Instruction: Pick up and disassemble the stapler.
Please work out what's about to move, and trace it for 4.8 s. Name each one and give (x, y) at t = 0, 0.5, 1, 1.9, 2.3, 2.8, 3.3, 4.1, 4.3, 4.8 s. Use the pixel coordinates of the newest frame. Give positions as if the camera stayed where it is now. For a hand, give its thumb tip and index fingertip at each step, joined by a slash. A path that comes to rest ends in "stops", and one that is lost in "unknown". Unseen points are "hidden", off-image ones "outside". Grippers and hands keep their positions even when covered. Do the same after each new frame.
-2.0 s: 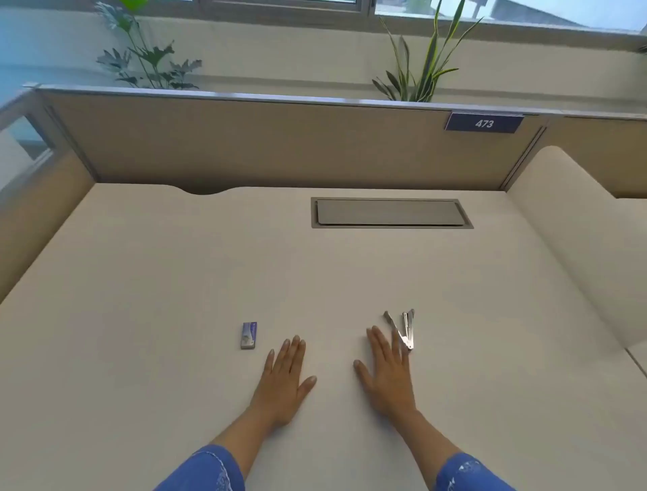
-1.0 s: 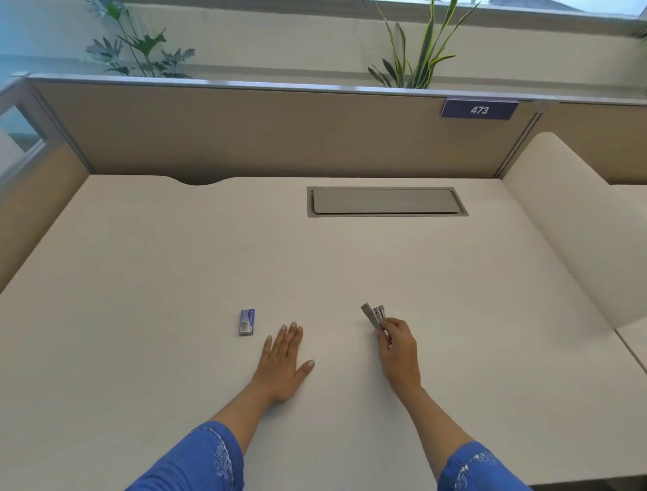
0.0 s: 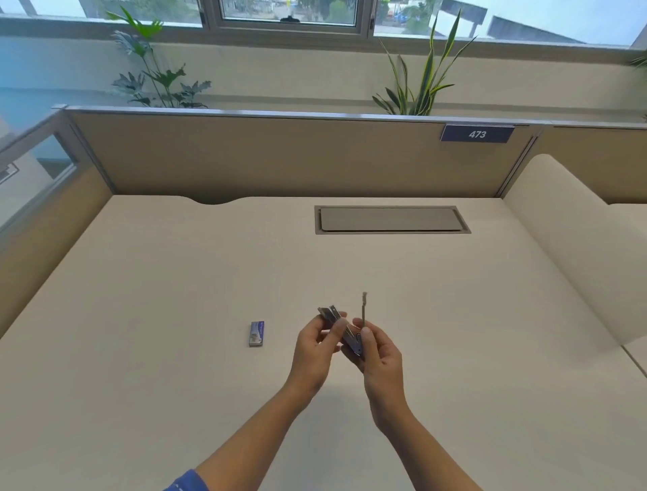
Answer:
blue and silver metal stapler: (347, 332) (334, 335) (317, 334) (311, 332) (311, 333) (306, 341) (314, 342) (322, 341) (324, 337) (333, 353)
left hand: (343, 319)/(348, 314) (341, 343)/(339, 339) (326, 336)/(332, 329) (316, 332)/(324, 326) (317, 333)/(322, 326) (313, 341)/(317, 336) (308, 332)/(312, 331) (317, 338)/(317, 333) (319, 336)/(319, 332) (306, 342)/(306, 342)
right hand: (365, 329)/(352, 320) (329, 348)/(334, 324) (326, 347)/(313, 331) (318, 349)/(312, 332) (313, 351)/(308, 336) (311, 361)/(306, 349) (321, 346)/(311, 331) (327, 337)/(315, 340) (327, 338)/(318, 341) (352, 339)/(338, 340)

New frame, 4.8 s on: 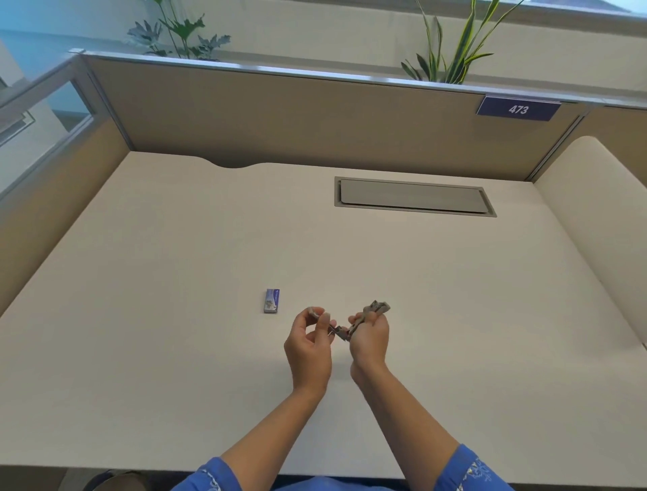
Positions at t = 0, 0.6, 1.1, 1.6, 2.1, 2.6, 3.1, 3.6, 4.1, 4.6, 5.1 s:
blue and silver metal stapler: (352, 326) (351, 313) (350, 317) (342, 322) (333, 321) (334, 317) (338, 324) (330, 309) (317, 310) (304, 311) (290, 320)
left hand: (325, 313)/(325, 313) (329, 333)/(329, 334) (341, 325)/(344, 329) (327, 292)/(332, 286) (328, 293)/(332, 286) (327, 289)/(333, 283) (325, 292)/(333, 284) (313, 293)/(324, 287) (288, 294)/(294, 286) (276, 297)/(284, 288) (255, 309)/(264, 302)
right hand: (369, 313)/(356, 314) (372, 300)/(361, 290) (351, 298)/(357, 286) (338, 305)/(326, 299) (331, 300)/(329, 288) (333, 292)/(330, 288) (324, 288)/(330, 293) (334, 283)/(338, 288) (342, 302)/(341, 307) (336, 318)/(338, 313) (328, 321)/(322, 326)

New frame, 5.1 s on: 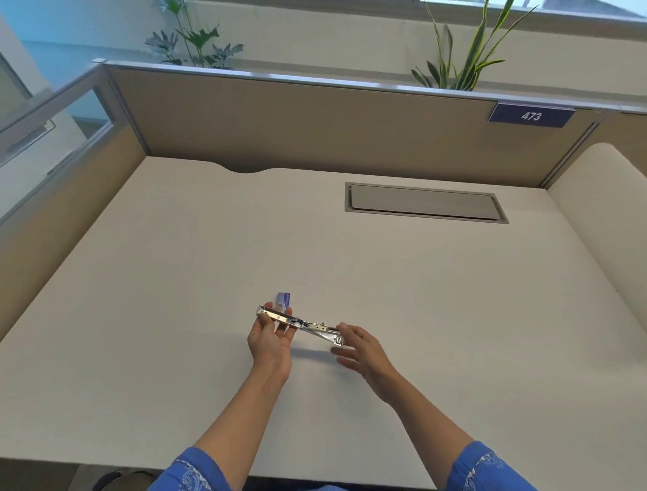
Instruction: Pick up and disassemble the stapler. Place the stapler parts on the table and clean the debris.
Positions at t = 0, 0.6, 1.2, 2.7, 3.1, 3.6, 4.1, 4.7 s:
blue and silver metal stapler: (300, 324) (322, 334) (335, 343) (337, 333) stops
tiny dark piece of staple debris: hidden hidden (323, 325) (323, 325) (323, 325) (323, 329) (320, 336) (270, 344)
left hand: (266, 313)/(276, 305) (278, 333)/(291, 333) (333, 347)/(332, 342) (323, 330)/(322, 312) (320, 327)/(318, 319) (322, 329)/(323, 324) (318, 337)/(318, 336) (267, 345)/(269, 341)
right hand: (339, 325)/(333, 330) (352, 322)/(358, 317) (349, 308)/(349, 301) (355, 320)/(349, 313) (344, 336)/(337, 327) (343, 353)/(336, 345) (334, 342)/(328, 339) (271, 346)/(264, 351)

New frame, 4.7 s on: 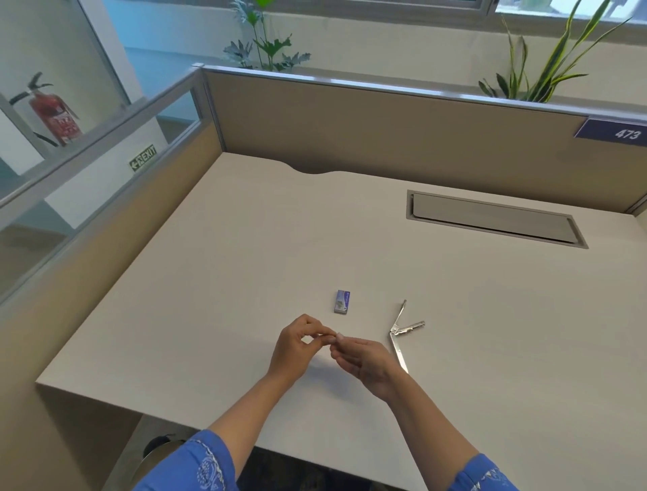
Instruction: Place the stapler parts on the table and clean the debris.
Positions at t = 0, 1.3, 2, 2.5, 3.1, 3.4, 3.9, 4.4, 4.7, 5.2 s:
tiny dark piece of staple debris: (336, 337) (247, 423) hidden hidden hidden hidden hidden hidden hidden hidden
left hand: (331, 337)/(334, 334) (180, 416)/(195, 419) (82, 456)/(106, 458) outside/(23, 490) outside outside (106, 419)/(126, 412) (260, 354)/(266, 344) (332, 339)/(334, 330) (383, 336)/(381, 325)
right hand: (336, 339)/(327, 343) (247, 417)/(245, 419) (184, 441)/(186, 442) (155, 479)/(155, 481) outside (154, 484)/(156, 475) (143, 430)/(137, 424) (290, 360)/(283, 351) (363, 352)/(356, 340) (394, 365)/(406, 351)

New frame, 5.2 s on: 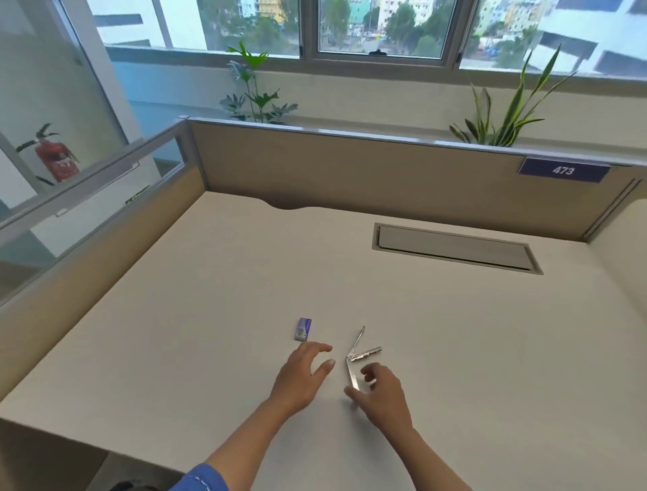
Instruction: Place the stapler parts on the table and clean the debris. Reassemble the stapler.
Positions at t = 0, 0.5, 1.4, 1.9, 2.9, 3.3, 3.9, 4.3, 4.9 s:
blue and silver metal stapler: (354, 361) (352, 363) (341, 343) (327, 363) (339, 375) (342, 380) (342, 377) stops
left hand: (332, 359)/(332, 349) (345, 353)/(343, 338) (327, 336)/(332, 333) (320, 346)/(326, 344) (334, 359)/(347, 359) (346, 375)/(348, 362) (350, 365)/(336, 355) (346, 363)/(335, 356) (345, 363)/(330, 360)
right hand: (346, 389)/(359, 375) (364, 392)/(372, 395) (355, 354)/(353, 341) (329, 369)/(332, 349) (338, 342)/(341, 337) (340, 344)/(343, 346) (354, 352)/(355, 348) (354, 362)/(348, 349) (345, 361)/(347, 357)

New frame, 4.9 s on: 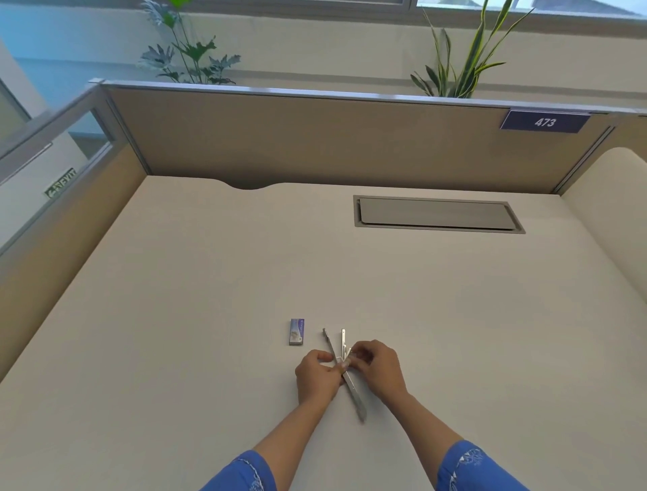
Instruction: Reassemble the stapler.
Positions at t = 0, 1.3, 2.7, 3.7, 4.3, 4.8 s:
blue and silver metal stapler: (344, 372) (351, 373) (340, 342) hidden (364, 371) (364, 371)
small blue staple box: (296, 331) (296, 331) (298, 329) (302, 345) (318, 356) (312, 358)
left hand: (350, 363)/(333, 362) (344, 341)/(334, 357) (314, 345)/(302, 316) (298, 354)/(307, 327) (313, 366)/(323, 338) (307, 369)/(314, 343)
right hand: (349, 361)/(351, 356) (359, 378)/(359, 374) (333, 342)/(332, 327) (313, 342)/(311, 336) (331, 350)/(326, 344) (326, 356)/(325, 349)

